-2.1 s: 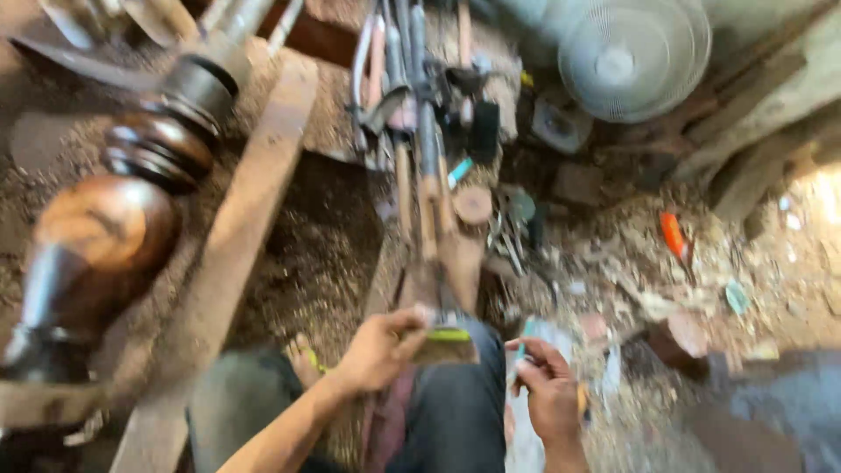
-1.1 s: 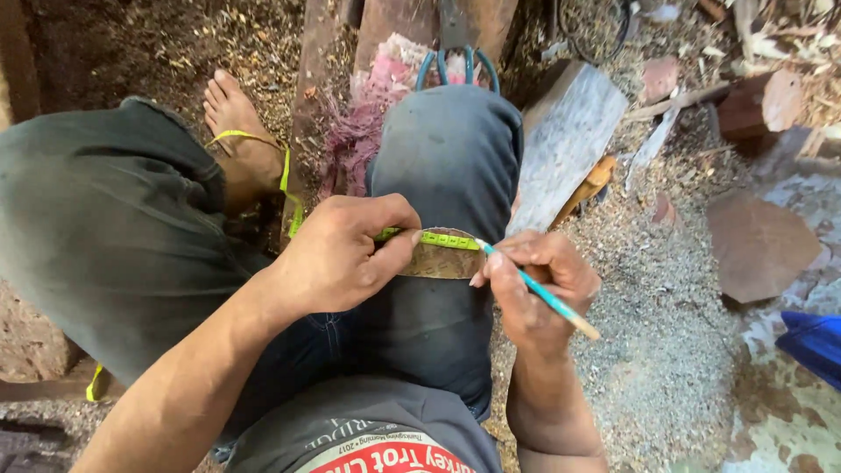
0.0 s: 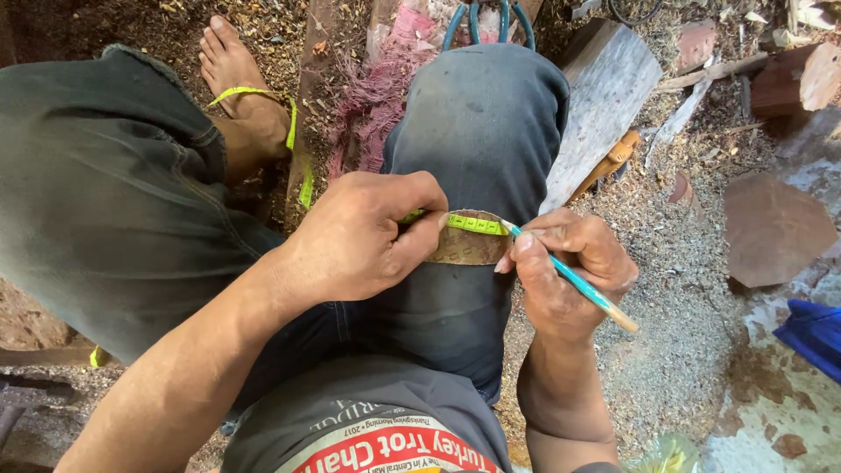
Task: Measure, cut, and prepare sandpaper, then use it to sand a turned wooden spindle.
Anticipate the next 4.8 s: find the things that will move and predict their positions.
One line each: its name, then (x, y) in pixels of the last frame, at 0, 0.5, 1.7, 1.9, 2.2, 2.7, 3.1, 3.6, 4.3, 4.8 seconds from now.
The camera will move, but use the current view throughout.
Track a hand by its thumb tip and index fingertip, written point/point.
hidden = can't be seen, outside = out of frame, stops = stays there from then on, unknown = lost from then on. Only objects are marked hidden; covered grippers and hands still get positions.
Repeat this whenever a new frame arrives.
teal pencil: (570, 276) (566, 275) (517, 279) (513, 277) (511, 277) (506, 282) (655, 271) (595, 262) (569, 257) (508, 221)
yellow-green measuring tape: (463, 223) (464, 223) (477, 224) (475, 224) (474, 224) (490, 226) (429, 179) (459, 139) (378, 301) (388, 310)
large tan semicircular sandpaper piece: (469, 242) (469, 242) (450, 243) (448, 242) (447, 243) (443, 244) (416, 199) (481, 233) (462, 218) (435, 190)
left hand: (438, 222)/(437, 215) (437, 222)/(437, 214) (436, 228)/(433, 221) (435, 226)/(433, 219) (436, 224)/(435, 221) (435, 222)/(432, 221) (355, 201)/(354, 191) (380, 214)/(380, 202) (218, 417)/(227, 407) (186, 343)/(177, 345)
right hand: (524, 235)/(540, 245) (523, 233)/(538, 245) (476, 237)/(494, 244) (472, 238)/(489, 243) (472, 237)/(487, 243) (467, 240)/(484, 245) (644, 241)/(633, 211) (513, 253)/(567, 226) (486, 249)/(548, 208) (455, 224)/(485, 190)

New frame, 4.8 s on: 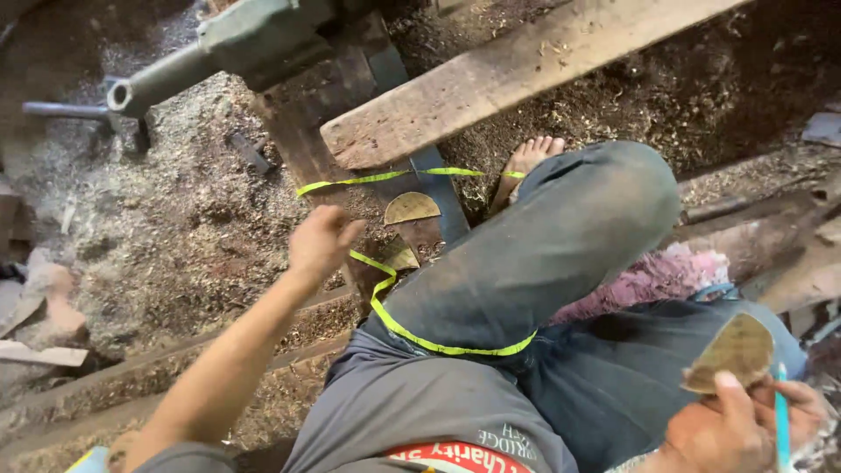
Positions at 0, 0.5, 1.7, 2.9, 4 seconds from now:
teal pencil: (782, 418) (725, 403) (670, 394) (668, 391) (663, 386)
large tan semicircular sandpaper piece: (731, 353) (677, 338) (599, 318) (586, 312) (577, 294)
small reddish-brown sandpaper piece: (401, 256) hidden (532, 317) (539, 328) (567, 320)
left hand: (362, 224)/(347, 217) (402, 249)/(384, 230) (515, 324)/(523, 297) (523, 340)/(524, 331) (546, 335)/(543, 323)
right hand: (720, 380)/(783, 389) (667, 362)/(720, 370) (601, 360)/(657, 342) (595, 372)/(649, 348) (591, 363)/(645, 338)

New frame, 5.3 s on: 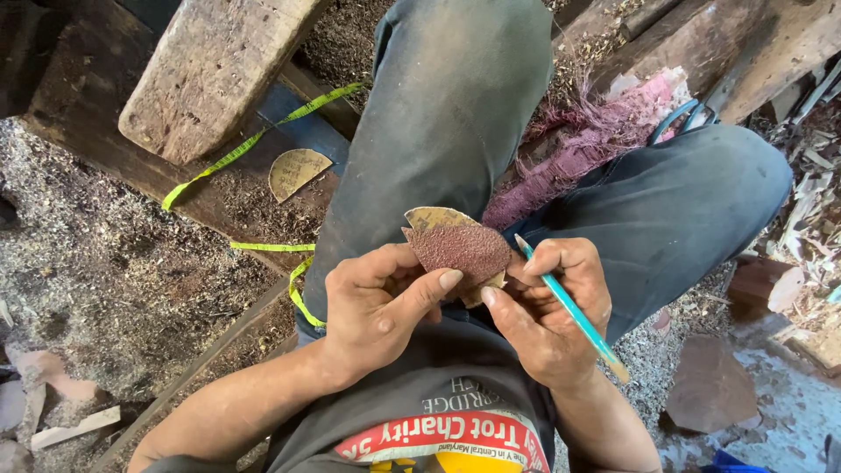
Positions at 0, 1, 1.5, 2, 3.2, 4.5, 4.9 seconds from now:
teal pencil: (572, 307) (580, 291) (580, 282) (590, 295) (506, 274) (467, 258) (499, 236)
large tan semicircular sandpaper piece: (453, 230) (456, 223) (454, 225) (455, 246) (374, 190) stops
small reddish-brown sandpaper piece: (459, 252) (462, 249) (467, 251) (470, 265) (388, 198) stops
left hand: (447, 276)/(448, 259) (445, 266)/(448, 267) (453, 269)/(440, 276) (464, 288)/(473, 261) (391, 204)/(389, 185) (389, 208)/(385, 185) (390, 210)/(389, 187)
right hand: (495, 290)/(533, 264) (504, 291)/(537, 262) (500, 270)/(542, 252) (510, 279)/(554, 261) (488, 245)/(504, 228) (435, 231)/(451, 227) (454, 223)/(475, 203)

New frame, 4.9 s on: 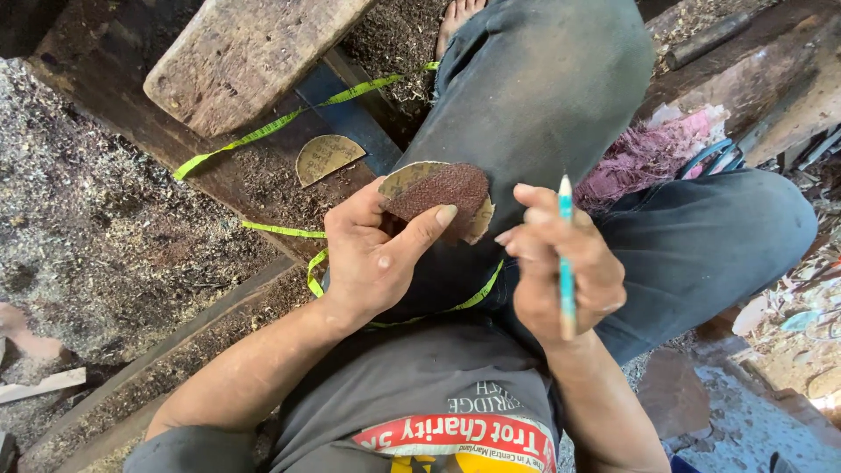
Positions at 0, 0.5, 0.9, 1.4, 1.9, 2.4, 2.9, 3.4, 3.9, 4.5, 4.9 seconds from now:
teal pencil: (566, 256) (537, 249) (550, 269) (532, 249) (532, 254) (521, 269) (516, 264) (505, 286) (517, 283) (528, 284) (567, 263)
large tan semicircular sandpaper piece: (427, 187) (425, 179) (424, 177) (426, 175) (425, 175) (426, 175) (426, 176) (426, 175) (426, 176) (427, 174) (464, 218)
small reddish-brown sandpaper piece: (440, 196) (443, 193) (441, 190) (439, 189) (438, 188) (438, 188) (441, 189) (441, 188) (441, 190) (441, 188) (472, 237)
left hand: (446, 210)/(448, 185) (444, 210)/(441, 180) (442, 206)/(437, 180) (441, 205)/(438, 181) (443, 207)/(438, 179) (442, 205)/(440, 179) (444, 208)/(442, 184) (444, 206)/(444, 177) (443, 207)/(443, 180) (443, 205)/(442, 176) (469, 249)/(483, 227)
right hand: (518, 235)/(545, 218) (473, 232)/(517, 219) (539, 265)/(526, 241) (497, 229)/(535, 211) (513, 238)/(533, 216) (509, 250)/(530, 235) (502, 242)/(514, 233) (490, 257)/(500, 255) (492, 260)/(505, 260) (517, 264)/(521, 257) (519, 262)/(546, 237)

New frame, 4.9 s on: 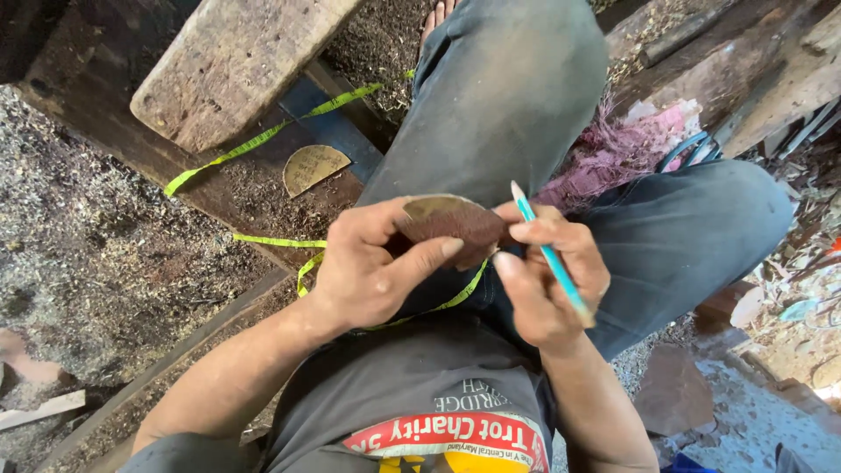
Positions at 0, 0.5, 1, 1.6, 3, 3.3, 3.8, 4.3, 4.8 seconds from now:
teal pencil: (551, 254) (564, 252) (552, 261) (544, 263) (546, 254) (549, 255) (533, 276) (511, 260) (549, 255)
large tan semicircular sandpaper piece: (447, 213) (463, 201) (469, 197) (468, 202) (461, 203) stops
small reddish-brown sandpaper piece: (455, 231) (460, 225) (469, 224) (472, 224) (468, 223) (468, 224) (463, 222) (451, 225) (464, 223)
left hand: (452, 244)/(466, 221) (444, 241)/(433, 224) (455, 237)/(448, 209) (459, 237)/(442, 198) (453, 228)/(430, 226) stops
right hand: (504, 255)/(528, 229) (504, 255)/(541, 223) (492, 263)/(528, 235) (491, 258)/(521, 226) (493, 239)/(521, 221) (492, 238)/(522, 222) (508, 245)/(528, 237) (474, 232)/(487, 229) (510, 227)/(530, 234)

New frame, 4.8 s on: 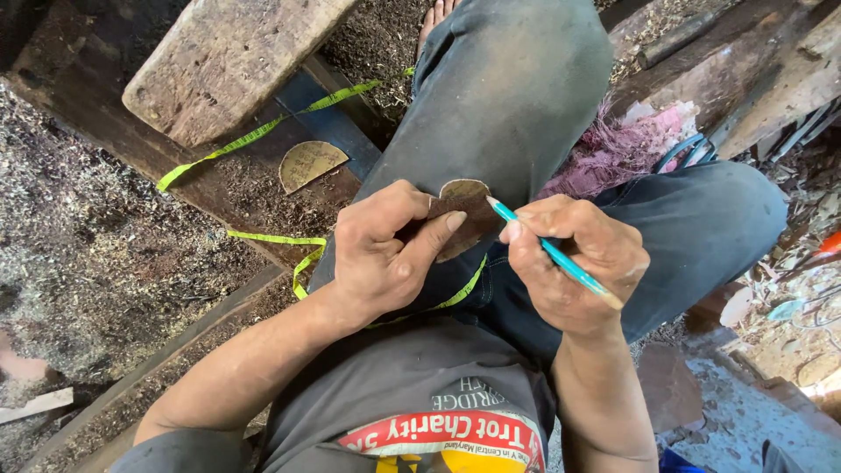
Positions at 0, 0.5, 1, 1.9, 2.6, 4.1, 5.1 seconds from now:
teal pencil: (553, 252) (601, 274) (571, 244) (705, 263) (759, 125) (714, 115) (714, 115)
yellow-green measuring tape: (301, 267) (301, 267) (301, 267) (301, 267) (301, 267) (448, 215) outside
large tan semicircular sandpaper piece: (464, 198) (463, 198) (450, 183) (556, 193) (629, 46) outside (667, 123)
small reddish-brown sandpaper piece: (468, 219) (467, 217) (451, 211) (302, 138) (302, 138) hidden hidden
left hand: (457, 217)/(428, 221) (456, 219)/(427, 223) (430, 211)/(434, 209) (532, 230)/(538, 210) (619, 67)/(617, 101) (610, 36)/(595, 48) (652, 164)/(732, 58)
right hand: (515, 223)/(535, 231) (554, 232)/(570, 243) (501, 241)/(540, 212) (616, 238)/(681, 218) (730, 149)/(748, 148) (500, 457)/(495, 408) outside

